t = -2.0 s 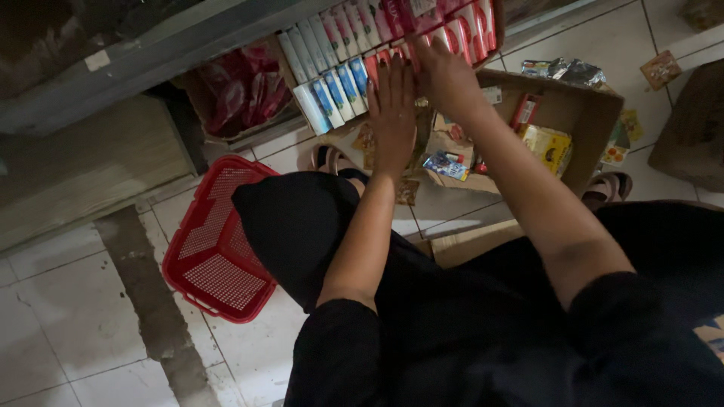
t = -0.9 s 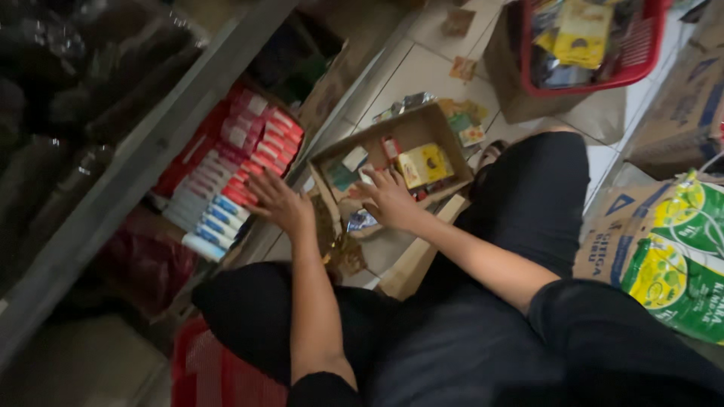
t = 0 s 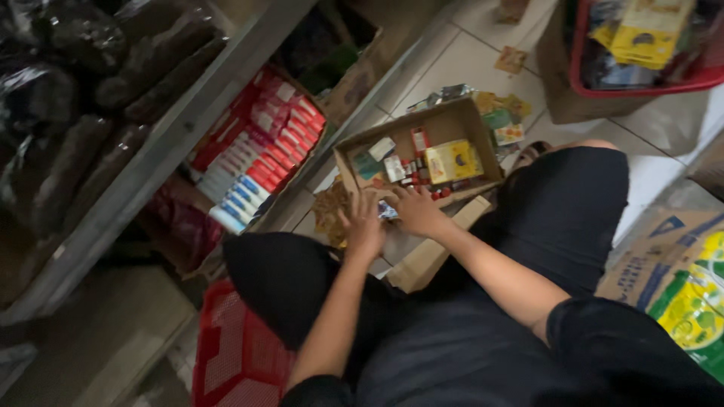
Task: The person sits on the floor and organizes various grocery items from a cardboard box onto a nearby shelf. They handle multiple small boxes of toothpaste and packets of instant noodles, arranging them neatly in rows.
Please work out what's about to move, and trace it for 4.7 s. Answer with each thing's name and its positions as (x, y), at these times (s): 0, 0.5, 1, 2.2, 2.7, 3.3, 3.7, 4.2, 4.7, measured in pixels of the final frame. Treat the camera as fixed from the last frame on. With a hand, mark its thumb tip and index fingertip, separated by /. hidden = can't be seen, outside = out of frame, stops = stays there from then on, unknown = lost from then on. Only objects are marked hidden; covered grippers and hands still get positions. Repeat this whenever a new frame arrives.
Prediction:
white and blue soap box: (394, 168) (394, 168) (394, 168) (394, 168) (394, 168) (380, 168) (379, 178) (383, 154) (362, 168)
small white soap box: (381, 148) (381, 148) (381, 148) (381, 148) (381, 148) (381, 148) (381, 148) (373, 147) (359, 162)
left hand: (382, 222)/(372, 194) (392, 222)/(386, 198) (392, 223)/(386, 203) (404, 250)/(395, 232) (402, 230)/(388, 209) (399, 232)/(384, 213) (403, 237)/(389, 221) (403, 242)/(386, 221) (401, 247)/(385, 227)
right hand: (394, 223)/(388, 199) (400, 225)/(395, 208) (402, 227)/(399, 217) (400, 218)/(402, 206) (392, 180)/(391, 171) (386, 179)/(387, 155) (380, 182)/(383, 164) (376, 156)/(387, 143) (361, 175)/(374, 157)

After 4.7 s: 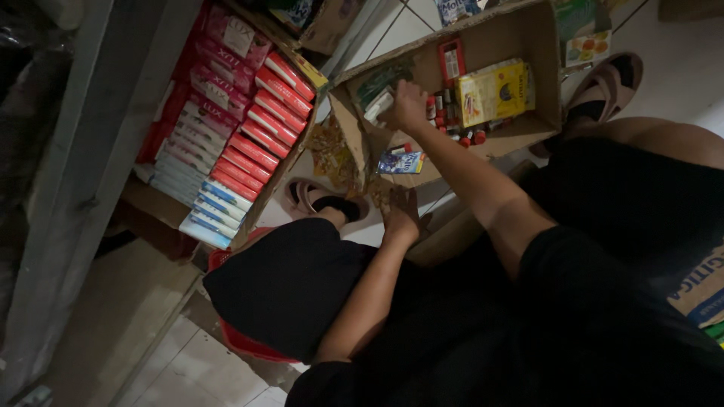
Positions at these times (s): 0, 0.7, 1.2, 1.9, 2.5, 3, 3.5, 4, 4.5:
red and white soap box: (451, 61) (451, 61) (433, 58) (431, 68) (441, 135) (404, 186) (416, 183) (435, 148) (446, 159)
white and blue soap box: (382, 111) (438, 81) (423, 85) (427, 90) (453, 136) (428, 199) (441, 185) (431, 165) (425, 156)
small white soap box: (378, 105) (436, 76) (421, 85) (423, 97) (439, 151) (412, 205) (414, 180) (405, 159) (399, 156)
left hand: (430, 216)/(410, 188) (425, 210)/(407, 185) (428, 211)/(408, 189) (448, 201)/(427, 174) (444, 146)/(448, 138) (405, 175)/(415, 163) (425, 178)/(414, 146) (427, 175)/(411, 140) (426, 167)/(422, 151)
right hand: (381, 118)/(398, 90) (436, 76)/(462, 62) (422, 87)/(446, 68) (433, 101)/(437, 58) (450, 167)/(458, 121) (422, 214)/(408, 191) (433, 193)/(436, 160) (448, 169)/(457, 133) (443, 179)/(438, 156)

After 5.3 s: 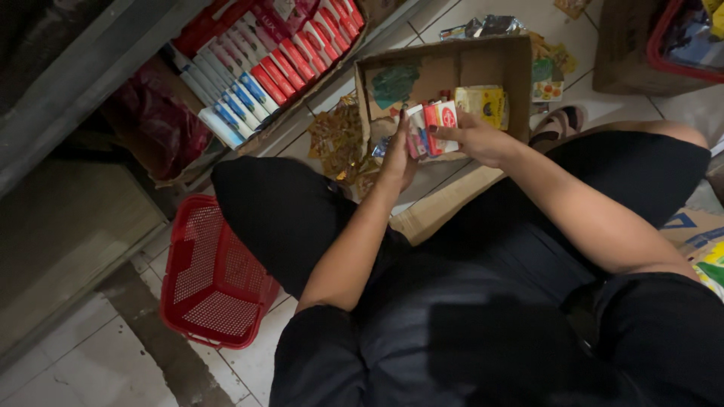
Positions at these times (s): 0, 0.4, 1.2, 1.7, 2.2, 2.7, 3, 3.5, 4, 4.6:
cardboard tray of soap boxes: (269, 62) (269, 62) (269, 62) (256, 61) (266, 64) (257, 69) (240, 72) (262, 71) (256, 71) (249, 74)
red and white soap box: (442, 125) (441, 129) (425, 111) (368, 50) (360, 52) (343, 46) (319, 28) (303, 38) (279, 49) (293, 60)
white and blue soap box: (422, 133) (420, 134) (405, 120) (341, 41) (347, 35) (329, 27) (307, 9) (290, 20) (280, 32) (307, 51)
small white soap box: (413, 133) (415, 131) (397, 120) (340, 53) (337, 35) (322, 24) (299, 4) (289, 15) (290, 18) (311, 31)
left hand: (403, 116)/(424, 112) (407, 117)/(422, 113) (287, 128)/(304, 125) (309, 121)/(325, 116) (326, 129)/(335, 126) (317, 127)/(329, 121) (308, 132)/(324, 111) (326, 121)/(337, 121) (323, 122)/(337, 120) (312, 121)/(323, 117)
right hand: (433, 133)/(429, 122) (432, 133)/(422, 127) (407, 123)/(402, 122) (338, 70)/(343, 45) (336, 68)/(340, 35) (315, 64)/(318, 30) (292, 45)/(294, 5) (275, 57)/(284, 25) (264, 64)/(267, 42) (360, 3)/outside

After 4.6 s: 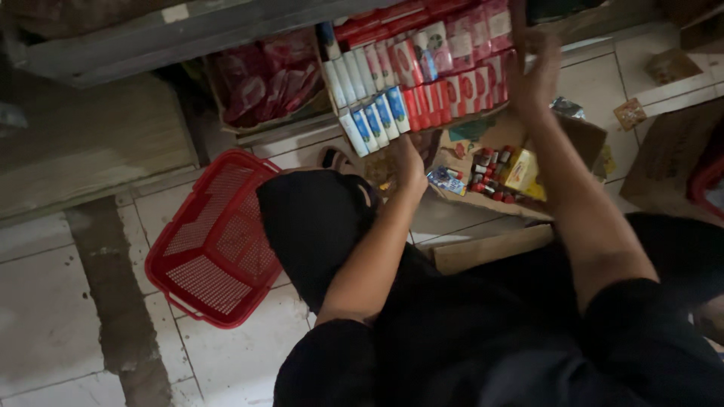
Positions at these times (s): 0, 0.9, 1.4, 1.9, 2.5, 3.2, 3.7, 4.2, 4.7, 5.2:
cardboard tray of soap boxes: (419, 74) (435, 70) (438, 78) (443, 92) (544, 180) (690, 109) (687, 19) outside outside outside
left hand: (402, 133)/(413, 133) (418, 139)/(423, 148) (352, 100)/(335, 117) (367, 109)/(358, 123) (454, 161)/(443, 161) (578, 62)/(559, 69) outside (673, 49)/(683, 16) (640, 73)/(657, 59) (639, 44)/(701, 6)
right hand: (510, 55)/(522, 37) (516, 50)/(515, 68) (526, 52)/(520, 66) (532, 80)/(533, 87) (616, 208)/(616, 207) outside (700, 91)/(676, 101) (660, 64)/(641, 78) (672, 58)/(663, 67) (673, 37)/(665, 31)

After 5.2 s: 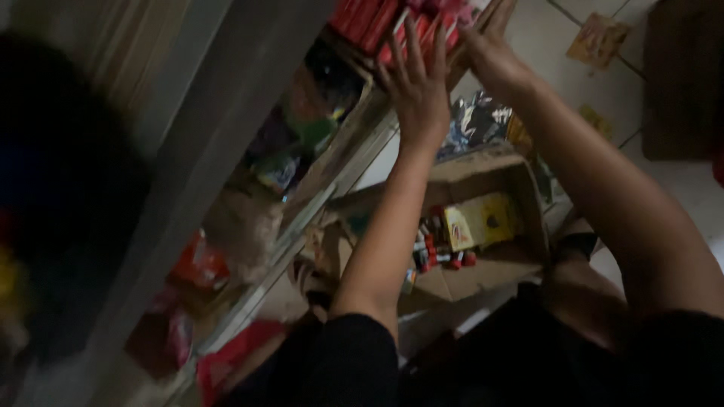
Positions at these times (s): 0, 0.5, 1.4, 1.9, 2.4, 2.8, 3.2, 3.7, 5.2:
cardboard tray of soap boxes: (413, 23) (380, 249) stops
stack of yellow agar-agar packets: (481, 220) (481, 220) (481, 220) (481, 220) (490, 217) (488, 200) (488, 188) (434, 281) (478, 346)
left hand: (429, 70)/(438, 27) (415, 267)/(403, 235) (394, 330)/(384, 315) (408, 299)/(402, 290) (424, 303)/(411, 280) (425, 309)/(414, 283) (429, 310)/(416, 285) (446, 291)/(403, 263) (430, 281)/(440, 262)
right hand: (467, 26)/(468, 0) (488, 211)/(479, 191) (482, 283)/(484, 251) (465, 246)/(470, 229) (480, 211)/(470, 212) (492, 193)/(482, 196) (498, 179)/(492, 178) (455, 245)/(449, 234) (504, 337)/(510, 318)

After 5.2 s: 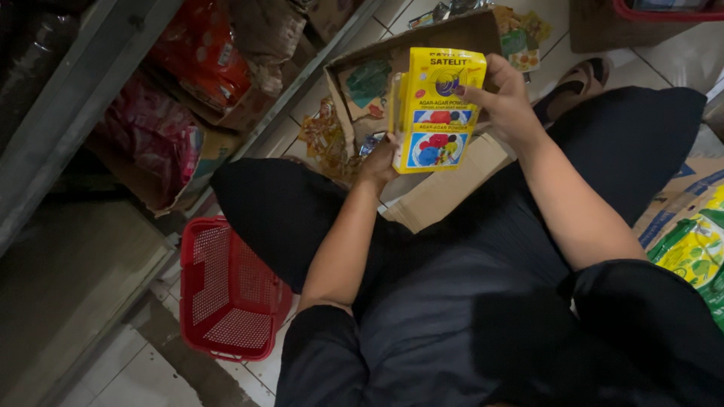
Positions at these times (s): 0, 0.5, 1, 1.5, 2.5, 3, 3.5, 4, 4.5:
open shallow cardboard box: (402, 79) (402, 79) (402, 79) (402, 79) (402, 79) (402, 79) (402, 79) (402, 79) (416, 83)
stack of yellow agar-agar packets: (439, 110) (435, 107) (428, 111) (327, 10) (296, 19) (304, 21) (315, 36) (245, 85) (239, 61)
left hand: (402, 128)/(412, 120) (393, 106)/(410, 103) (411, 111)/(410, 96) (322, 25)/(318, 4) (307, 32)/(305, 7) (312, 35)/(303, 5) (305, 43)/(301, 21) (233, 97)/(228, 76) (235, 90)/(233, 70)
right hand: (460, 89)/(466, 72) (456, 87)/(460, 68) (453, 90)/(454, 40) outside unknown

